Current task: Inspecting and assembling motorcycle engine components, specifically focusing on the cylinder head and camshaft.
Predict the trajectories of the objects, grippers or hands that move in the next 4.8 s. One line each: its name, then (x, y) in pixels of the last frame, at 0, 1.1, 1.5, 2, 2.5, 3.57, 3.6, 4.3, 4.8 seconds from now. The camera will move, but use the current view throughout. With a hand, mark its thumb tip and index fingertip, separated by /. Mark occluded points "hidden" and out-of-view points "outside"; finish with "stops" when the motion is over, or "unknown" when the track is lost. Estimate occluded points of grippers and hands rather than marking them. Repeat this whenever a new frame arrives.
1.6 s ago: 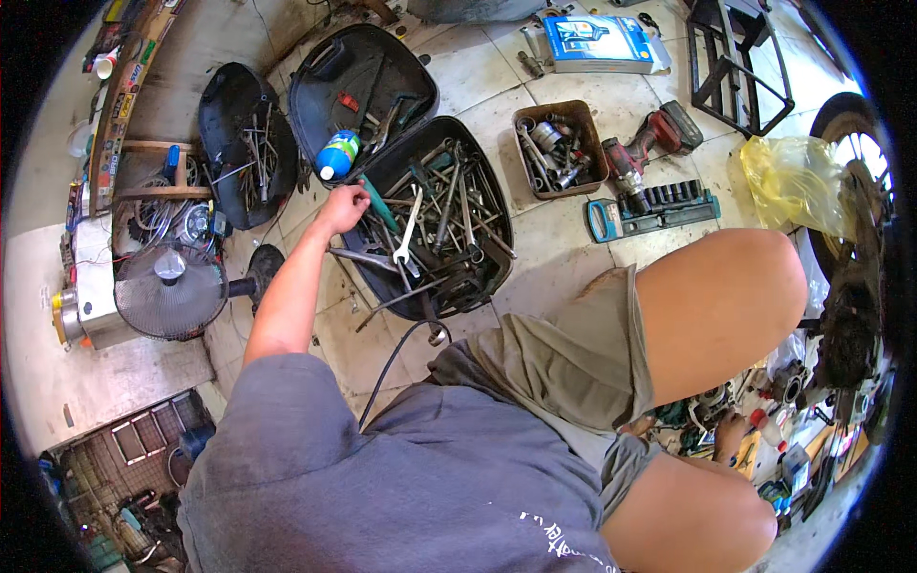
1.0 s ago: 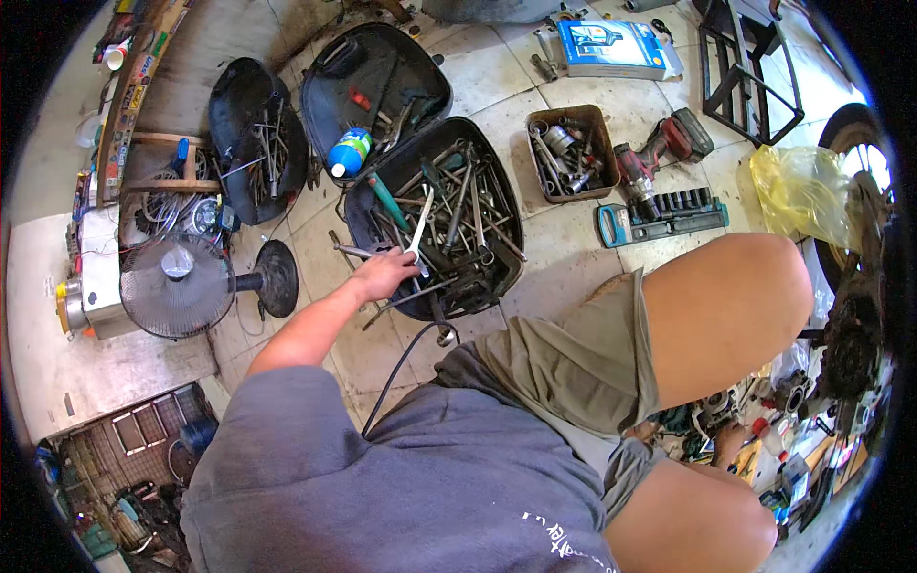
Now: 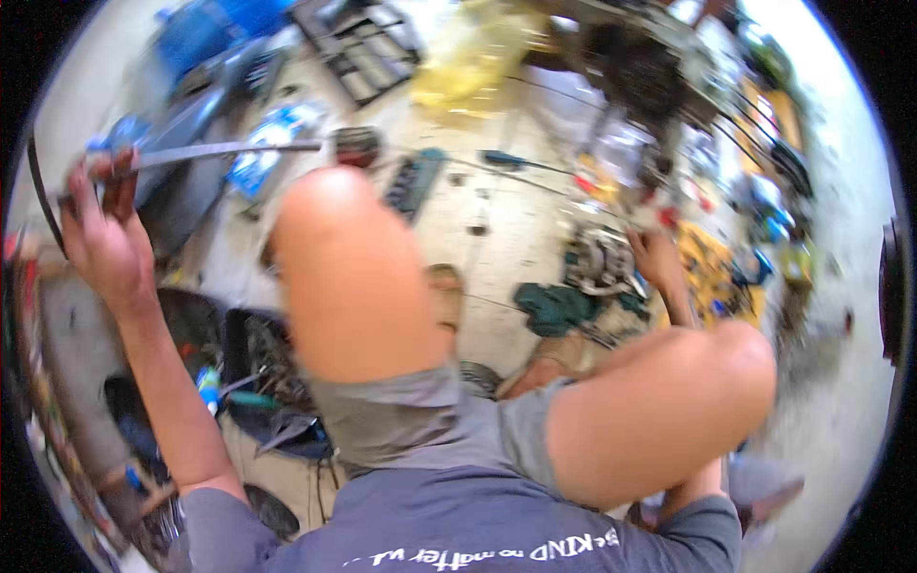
T-handle socket wrench: (150, 158) (708, 314) (718, 306) (713, 295) (718, 297) (711, 284) (709, 283) (720, 281) (718, 268)
metal cylinder head: (599, 261) (641, 274) (640, 277) (639, 277) (636, 277) (626, 282) (625, 278) (638, 280) (639, 277)
left hand: (90, 184)/(107, 163) (620, 282)/(632, 244) (620, 290)/(635, 244) (615, 292)/(636, 245) (603, 284)/(658, 249) (594, 284)/(652, 281) (597, 286)/(656, 281) (641, 297)/(653, 269) (648, 296)/(659, 270)
right hand: (626, 234)/(640, 255) (690, 309)/(685, 299) (707, 292)/(705, 286) (702, 284)/(708, 282) (750, 290)/(768, 270) (731, 276)/(744, 289) (732, 283)/(742, 292) (749, 300)/(744, 289) (732, 272)/(731, 264)

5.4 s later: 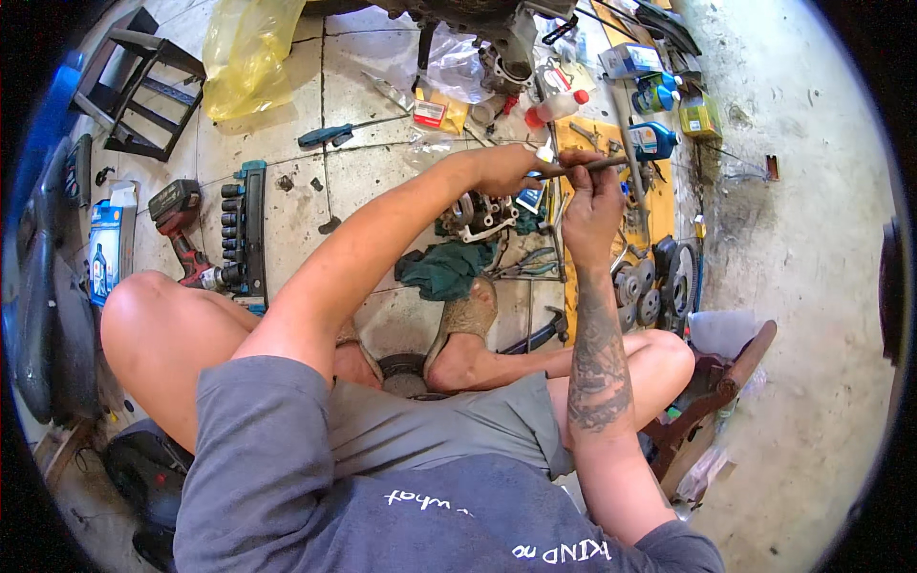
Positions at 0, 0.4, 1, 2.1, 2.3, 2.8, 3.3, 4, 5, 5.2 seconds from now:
T-handle socket wrench: (595, 165) (582, 183) (588, 186) (576, 167) (587, 185) (575, 173) (558, 170) (578, 191) (584, 176) (575, 179)
metal cylinder head: (480, 212) (476, 203) (478, 206) (478, 201) (479, 203) (478, 200) (472, 200) (482, 195) (480, 189) (476, 198)
left hand: (531, 187)/(545, 168) (466, 210)/(499, 158) (496, 202)/(506, 185) (492, 193)/(489, 180) (493, 195)/(492, 183) (496, 197)/(491, 186) (493, 196)/(484, 179) (500, 201)/(493, 183) (499, 200)/(492, 182) (492, 203)/(484, 184)
right hand: (572, 160)/(569, 152) (585, 147)/(582, 155) (591, 177)/(583, 170) (601, 144)/(602, 135) (629, 161)/(632, 167) (620, 182)/(600, 169) (601, 178)/(583, 162) (618, 208)/(595, 183) (609, 195)/(620, 184) (592, 194)/(603, 189)

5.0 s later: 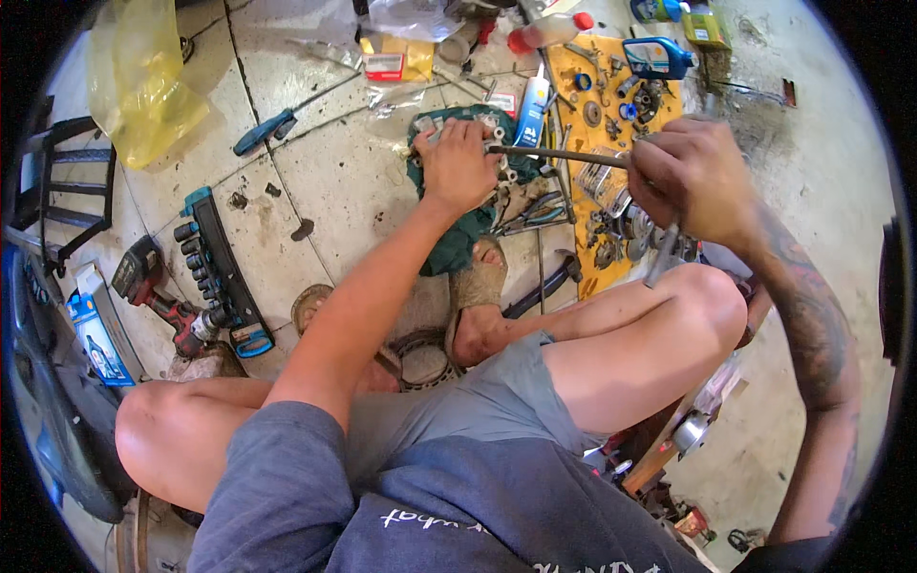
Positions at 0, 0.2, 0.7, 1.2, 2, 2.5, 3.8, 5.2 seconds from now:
T-handle socket wrench: (609, 160) (603, 167) (647, 194) (556, 259) stops
metal cylinder head: (473, 155) (468, 164) (464, 166) (468, 166) (425, 162) (471, 143) stops
dark green rag: (456, 241) (456, 241) (456, 241) (456, 241) (452, 226) (453, 218) stops
small dark blue oil cap: (583, 82) (583, 82) (583, 82) (583, 82) (583, 82) (583, 82) (539, 137) (536, 131)
left hand: (496, 158)/(485, 138) (488, 162)/(475, 141) (476, 159)/(463, 129) (428, 194)/(494, 157) (406, 142)/(410, 132) (456, 168)/(461, 109) (437, 182)/(425, 145) (435, 172)/(422, 137)
right hand: (641, 185)/(656, 176) (619, 184)/(633, 178) (626, 213)/(659, 210) (557, 235)/(554, 232) (460, 236)/(457, 226) (547, 198)/(547, 197) (543, 152)/(535, 116) (544, 145)/(522, 109)

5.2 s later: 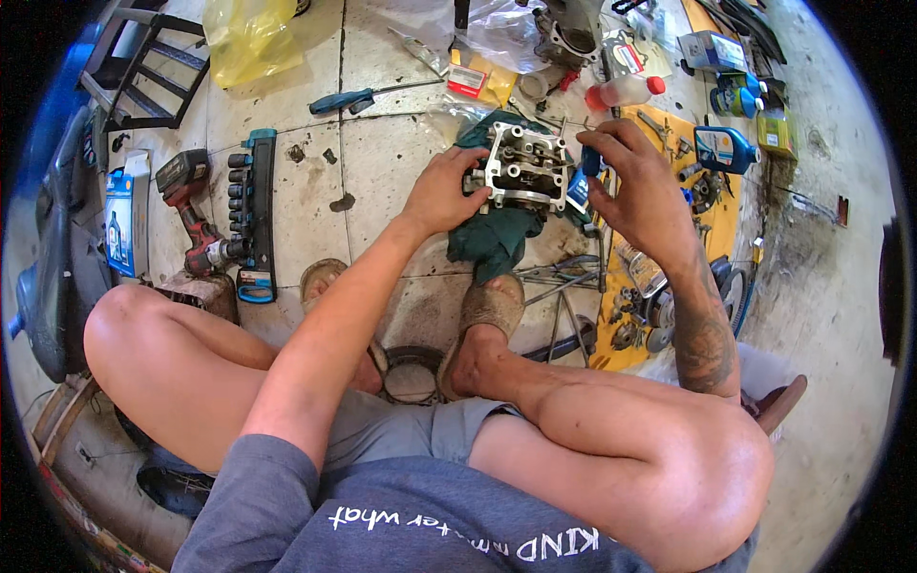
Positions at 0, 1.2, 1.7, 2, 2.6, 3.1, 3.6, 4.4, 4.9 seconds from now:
metal cylinder head: (526, 168) (528, 171) (545, 169) (558, 168) (516, 149) (546, 144) (515, 144) (541, 160) (528, 158)
dark green rag: (490, 241) (490, 241) (490, 241) (490, 241) (497, 238) (530, 246) (547, 244) (529, 239) (534, 175)
small dark blue oil cap: (590, 159) (593, 169) (624, 172) (648, 153) stops
left hand: (487, 189)/(486, 153) (520, 165)/(494, 121) (511, 198)/(541, 133) (520, 189)/(555, 135) (467, 134)/(472, 131) (534, 172)/(481, 112) (471, 133)/(458, 137) (497, 226)/(539, 262) (500, 200)/(503, 116)
right hand: (596, 182)/(583, 140) (598, 192)/(587, 147) (615, 178)/(628, 162) (634, 156)/(651, 148) (504, 267)/(513, 244) (543, 288)/(547, 265) (570, 240)/(555, 229) (514, 255)/(532, 241) (545, 146)/(555, 127)

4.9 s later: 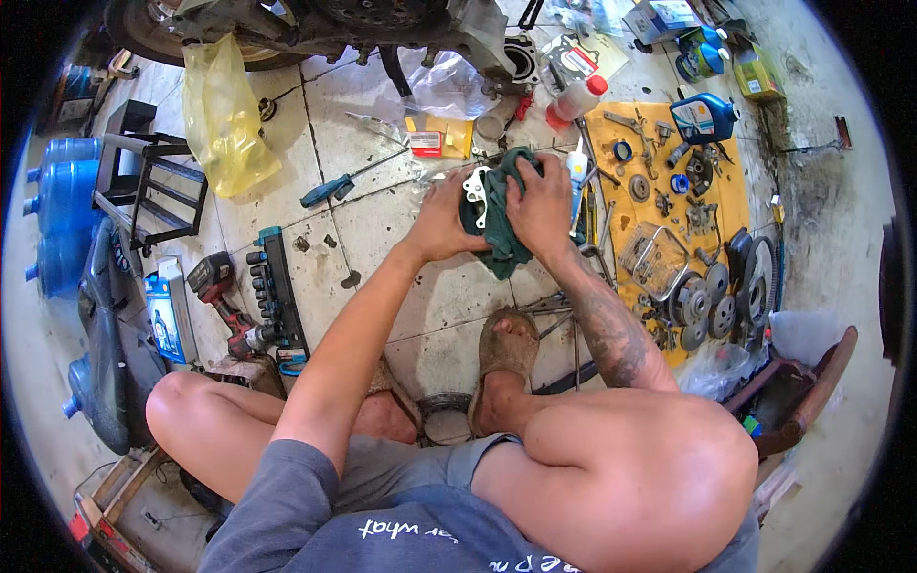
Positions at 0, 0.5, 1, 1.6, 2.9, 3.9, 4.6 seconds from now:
metal cylinder head: (494, 201) (508, 198) stops
dark green rag: (506, 215) (497, 241) (501, 236) (500, 245) stops
right hand: (512, 182)/(516, 160) (520, 238)/(506, 231) (489, 210)/(479, 198) (492, 221)/(485, 198) (490, 215)/(486, 198) (491, 222)/(485, 200) (492, 226)/(487, 206)

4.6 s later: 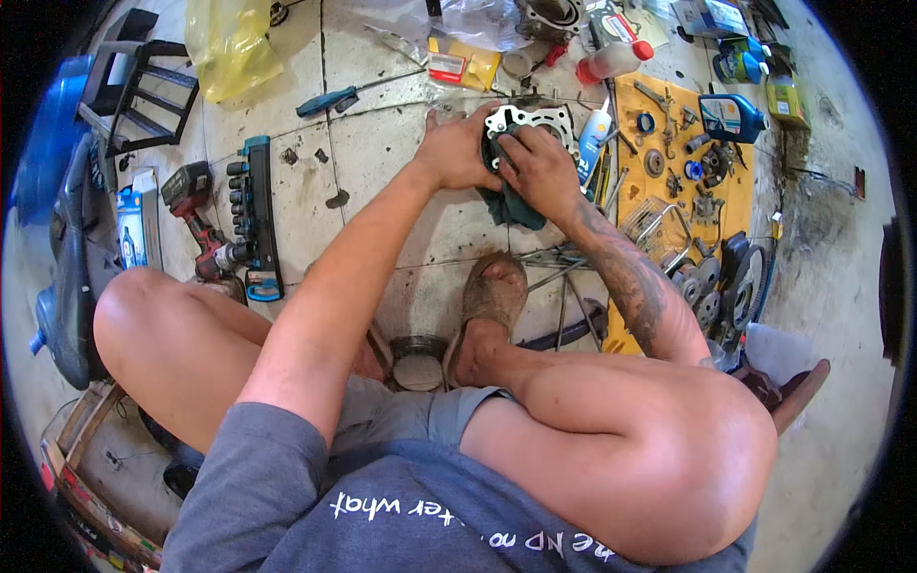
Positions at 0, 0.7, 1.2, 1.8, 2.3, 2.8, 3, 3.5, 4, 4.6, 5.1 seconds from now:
metal cylinder head: (530, 140) (526, 138) (523, 139) (528, 140) (526, 142) (538, 139) (534, 139) (525, 158) stops
dark green rag: (510, 186) (520, 198) (515, 191) (568, 200) (542, 164) (567, 179) (566, 174) (558, 202) stops
left hand: (497, 186)/(493, 103) (504, 187)/(486, 100) (504, 188)/(487, 101) (496, 134)/(486, 108) (515, 186)/(497, 94) (519, 192)/(502, 98) (516, 192)/(496, 100) (118, 389)/(89, 309) outside/(382, 534) outside outside
right hand: (502, 164)/(501, 142) (532, 176)/(538, 159) (536, 194)/(521, 173) (604, 196)/(605, 200) (539, 139)/(537, 110) (582, 182)/(576, 150) (560, 178)/(568, 135) (693, 373)/(673, 358) (747, 508)/(712, 491) outside outside

